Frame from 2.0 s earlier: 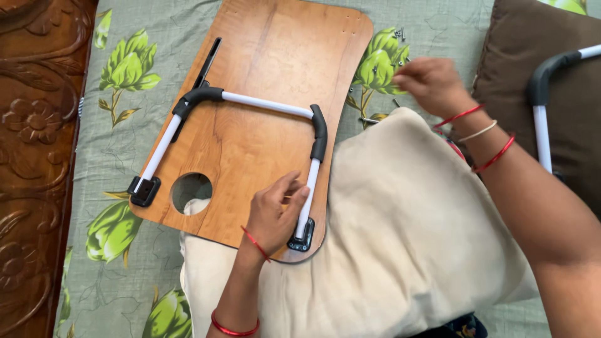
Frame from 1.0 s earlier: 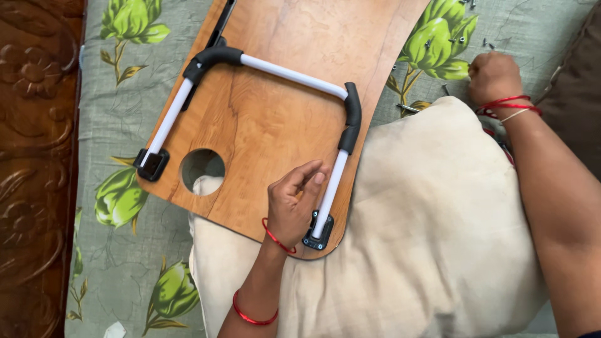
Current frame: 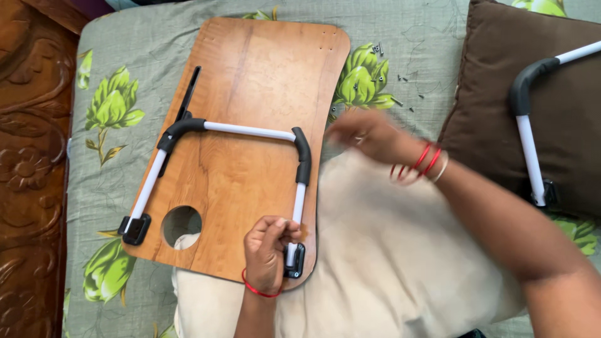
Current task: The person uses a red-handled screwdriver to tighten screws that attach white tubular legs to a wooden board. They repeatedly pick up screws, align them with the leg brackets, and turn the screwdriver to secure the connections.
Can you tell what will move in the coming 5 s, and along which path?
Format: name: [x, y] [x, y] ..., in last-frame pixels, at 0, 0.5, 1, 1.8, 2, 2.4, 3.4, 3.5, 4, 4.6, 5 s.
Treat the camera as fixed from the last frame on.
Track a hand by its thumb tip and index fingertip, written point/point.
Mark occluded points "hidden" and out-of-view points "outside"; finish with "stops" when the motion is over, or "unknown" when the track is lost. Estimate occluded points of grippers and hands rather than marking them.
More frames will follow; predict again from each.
red-handled screwdriver: [352, 144] [352, 144] [406, 114] [356, 240] [354, 238] [352, 238] [354, 239] [355, 239] [354, 239] [362, 239] [363, 238]
small metal sleeve bolt: [287, 223] [268, 219] hidden hidden hidden [280, 238] [283, 239] [283, 237] [283, 238] hidden hidden
left hand: [278, 222]/[285, 223] [260, 218]/[267, 218] [268, 231]/[269, 233] [271, 238]/[270, 242] [272, 237]/[271, 241] [275, 237]/[274, 240] [279, 236]/[278, 241] [280, 236]/[279, 240] [279, 237]/[280, 238] [281, 238]/[281, 242] [282, 237]/[282, 243]
right hand: [337, 140]/[329, 136] [384, 152]/[369, 138] [398, 100]/[394, 88] [360, 251]/[350, 236] [359, 250]/[349, 236] [357, 250]/[349, 238] [358, 251]/[357, 241] [360, 251]/[361, 242] [362, 249]/[365, 242] [401, 250]/[387, 228] [404, 234]/[403, 224]

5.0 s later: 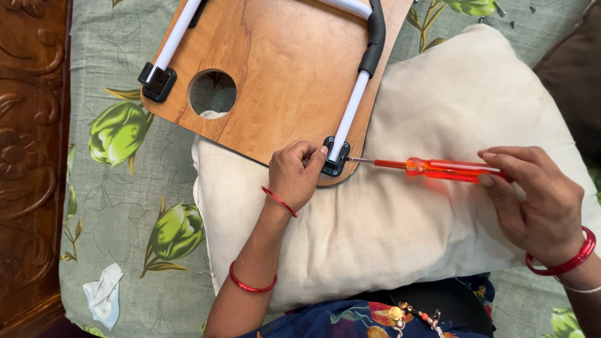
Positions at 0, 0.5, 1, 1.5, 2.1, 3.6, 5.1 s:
red-handled screwdriver: [424, 168] [423, 171] [419, 180] [431, 177] [428, 180] [419, 186] [421, 184]
left hand: [324, 147]/[320, 154] [325, 147]/[321, 155] [346, 166]/[322, 156] [341, 170]/[323, 155] [343, 168]/[322, 158] [352, 165]/[324, 153] [348, 165]/[325, 150]
right hand: [481, 174]/[486, 163] [487, 181]/[487, 165] [437, 204]/[444, 174] [451, 199]/[459, 177] [449, 201]/[455, 181] [433, 209]/[443, 188] [438, 203]/[448, 188]

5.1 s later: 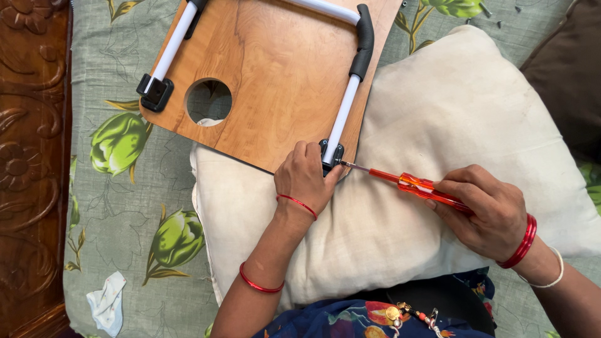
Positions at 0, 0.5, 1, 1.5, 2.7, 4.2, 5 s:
right hand: [430, 203]/[439, 188] [429, 203]/[438, 189] [425, 193]/[433, 188] [416, 202]/[428, 191] [411, 210]/[422, 195] [415, 207]/[427, 184] [450, 199]/[450, 174]

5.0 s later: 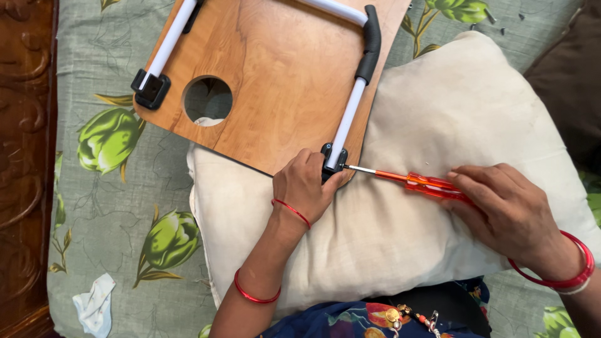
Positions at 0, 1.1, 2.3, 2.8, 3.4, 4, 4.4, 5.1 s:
red-handled screwdriver: [419, 183] [411, 197] [411, 199] [411, 201] [414, 190] [417, 185] [418, 185] [414, 191]
right hand: [452, 205]/[454, 179] [422, 218]/[427, 202] [415, 217]/[424, 196] [418, 220]/[423, 197] [427, 206]/[430, 188] [431, 202]/[436, 181] [429, 205]/[439, 184] [425, 208]/[435, 187]

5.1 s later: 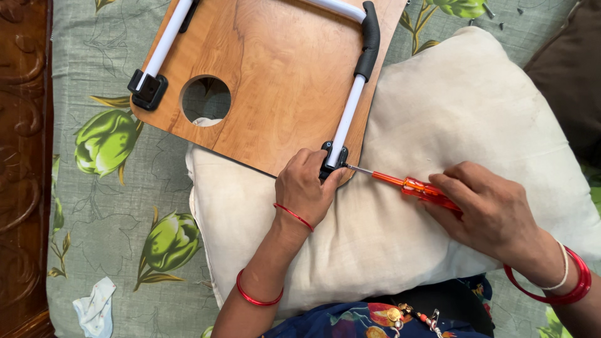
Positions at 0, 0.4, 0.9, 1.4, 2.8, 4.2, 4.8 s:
red-handled screwdriver: [414, 188] [415, 181] [414, 187] [413, 188] [414, 201] [419, 189] [422, 183]
left hand: [343, 173]/[327, 158] [344, 171]/[326, 157] [343, 168]/[326, 155] [343, 168]/[326, 156] [339, 156]/[328, 155] stops
right hand: [424, 205]/[435, 184] [430, 200]/[433, 181] [429, 207]/[432, 186] [426, 207]/[430, 189] [447, 236]/[443, 216] [429, 207]/[438, 187] [472, 205]/[468, 191]

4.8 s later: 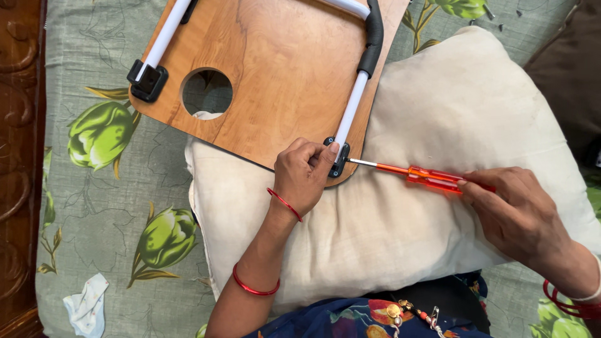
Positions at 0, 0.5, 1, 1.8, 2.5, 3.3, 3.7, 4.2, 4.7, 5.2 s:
right hand: [469, 199]/[466, 185] [460, 206]/[461, 189] [467, 205]/[470, 184] [473, 182]/[476, 167] [458, 209]/[462, 178] [472, 197]/[465, 180] [444, 203]/[449, 181] [424, 206]/[435, 187] [434, 201]/[435, 181] [420, 205]/[431, 183]

